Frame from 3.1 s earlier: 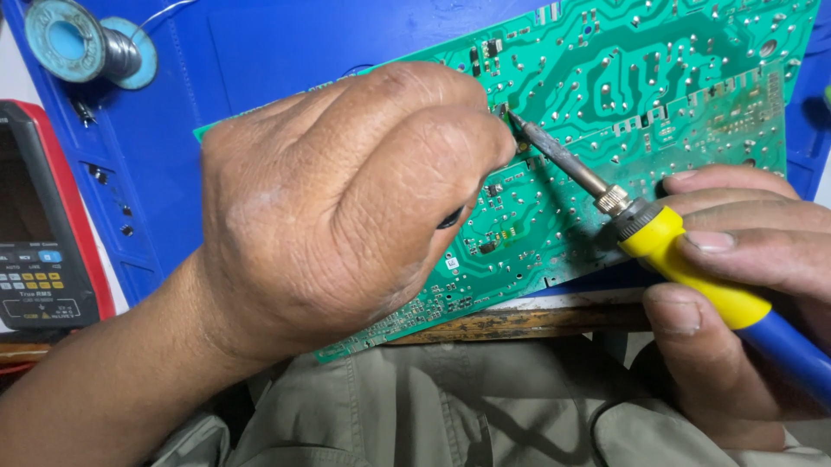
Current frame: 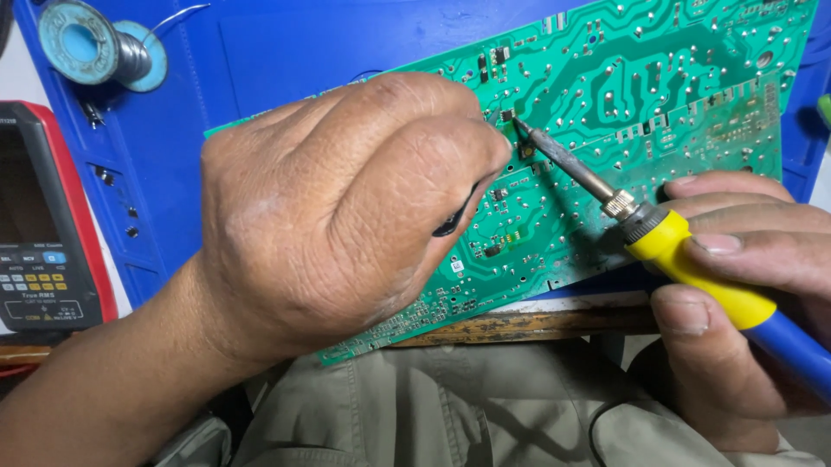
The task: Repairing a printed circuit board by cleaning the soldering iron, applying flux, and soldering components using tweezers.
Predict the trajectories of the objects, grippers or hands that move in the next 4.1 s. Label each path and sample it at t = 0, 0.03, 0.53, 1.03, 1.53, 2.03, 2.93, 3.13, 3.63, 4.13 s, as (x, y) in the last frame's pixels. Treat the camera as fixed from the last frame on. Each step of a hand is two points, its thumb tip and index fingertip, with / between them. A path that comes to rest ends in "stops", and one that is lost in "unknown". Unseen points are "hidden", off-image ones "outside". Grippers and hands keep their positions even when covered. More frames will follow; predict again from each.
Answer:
black tweezers: (453, 219) (453, 220) (448, 222) (439, 184) (439, 172) (444, 186) (438, 219) stops
left hand: (464, 127)/(489, 150) (461, 128)/(487, 149) (455, 130)/(489, 150) (482, 124)/(466, 130) (482, 117)/(466, 125) (460, 113)/(470, 138) (442, 128)/(488, 155) (440, 126)/(488, 154) (437, 131)/(488, 154) (438, 134)/(483, 153)

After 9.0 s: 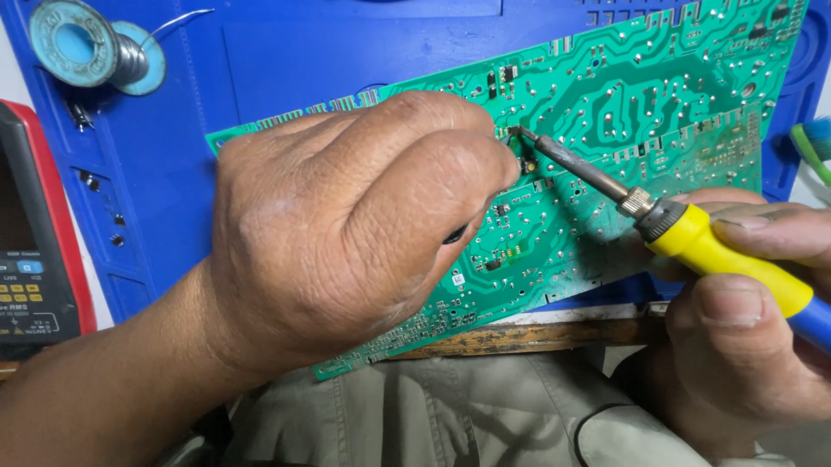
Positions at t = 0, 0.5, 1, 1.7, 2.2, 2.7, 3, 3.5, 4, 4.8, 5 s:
yellow and blue soldering iron: hidden hidden (683, 231) (681, 228) (682, 224) (688, 220) (697, 226) (688, 229) (693, 221) (709, 215) (709, 215)
left hand: (443, 140)/(501, 171) (446, 141)/(498, 169) (438, 140)/(496, 171) (435, 142)/(487, 173) (442, 140)/(482, 166) (451, 138)/(488, 166) (457, 141)/(492, 167) (459, 146)/(491, 171) (452, 145)/(490, 172) (448, 148)/(494, 182) (447, 147)/(495, 179)

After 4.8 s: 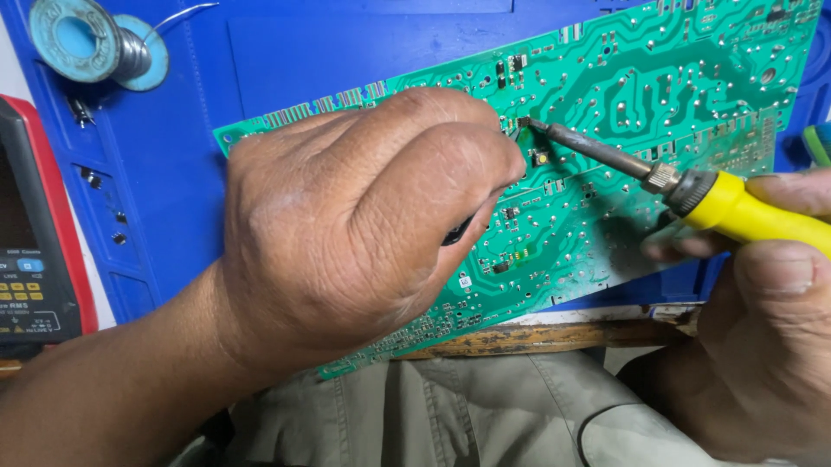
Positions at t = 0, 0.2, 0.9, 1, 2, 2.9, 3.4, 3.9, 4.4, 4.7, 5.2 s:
yellow and blue soldering iron: (721, 204) (721, 204) (713, 209) (716, 207) (744, 228) (659, 265) (659, 267) (652, 263) (646, 266) (651, 264) (654, 262)
black tweezers: (458, 231) (459, 230) (455, 231) (454, 231) (451, 180) (390, 36) (389, 42) (390, 45) stops
left hand: (451, 134)/(499, 167) (450, 133)/(499, 164) (450, 132)/(491, 165) (454, 133)/(491, 166) (475, 152)/(483, 163) (398, 116)/(452, 18) (399, 115)/(455, 27) (405, 116)/(453, 32) (391, 109)/(460, 34) (400, 109)/(459, 34) (403, 111)/(458, 41)
right hand: (786, 250)/(768, 192) (786, 249)/(769, 193) (782, 266)/(765, 202) (784, 268)/(766, 201) (715, 246)/(756, 248) (644, 314)/(706, 276) (642, 316)/(707, 275) (638, 304)/(696, 274) (633, 307)/(691, 278) (642, 307)/(695, 278) (641, 303)/(688, 273)

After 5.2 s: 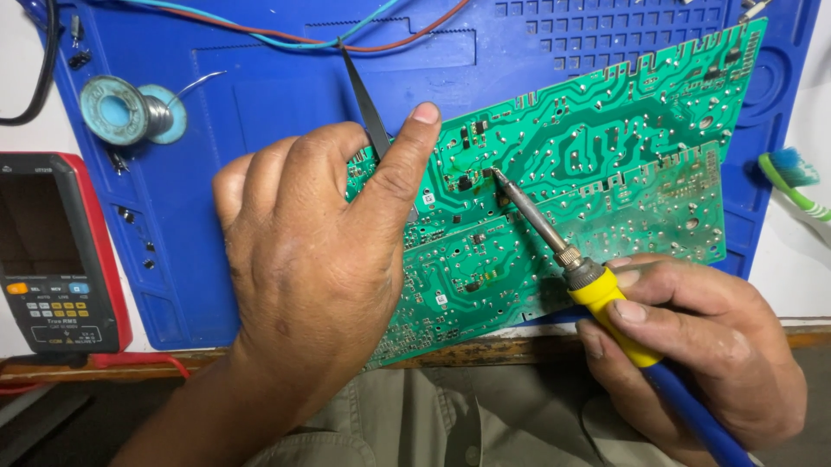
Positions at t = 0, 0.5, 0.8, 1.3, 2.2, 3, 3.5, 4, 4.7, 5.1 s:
yellow and blue soldering iron: (601, 294) (601, 294) (601, 293) (604, 292) (611, 290) (614, 291) (618, 296) (575, 331) (560, 316) (557, 315)
black tweezers: (373, 121) (374, 121) (374, 120) (374, 121) (375, 119) (375, 120) (375, 121) (365, 134) (358, 135) (358, 135)
green circuit board with wide dark traces: (522, 160) (522, 159) (522, 158) (523, 158) (525, 157) (524, 158) (522, 156) (507, 155) (495, 152) (493, 152)
left hand: (383, 168)/(426, 116) (384, 168)/(425, 115) (385, 159)/(425, 114) (383, 159)/(425, 116) (378, 163)/(426, 112) (383, 160)/(426, 112) (379, 169)/(422, 110) (386, 179)/(411, 115) (386, 171)/(404, 118) (384, 173)/(403, 120)
right hand: (593, 328)/(624, 309) (596, 320)/(603, 312) (595, 330)/(625, 307) (596, 327)/(625, 306) (602, 329)/(642, 305) (605, 332)/(645, 304) (617, 335)/(652, 308) (564, 357)/(591, 362) (538, 344)/(561, 348) (535, 340)/(557, 346)

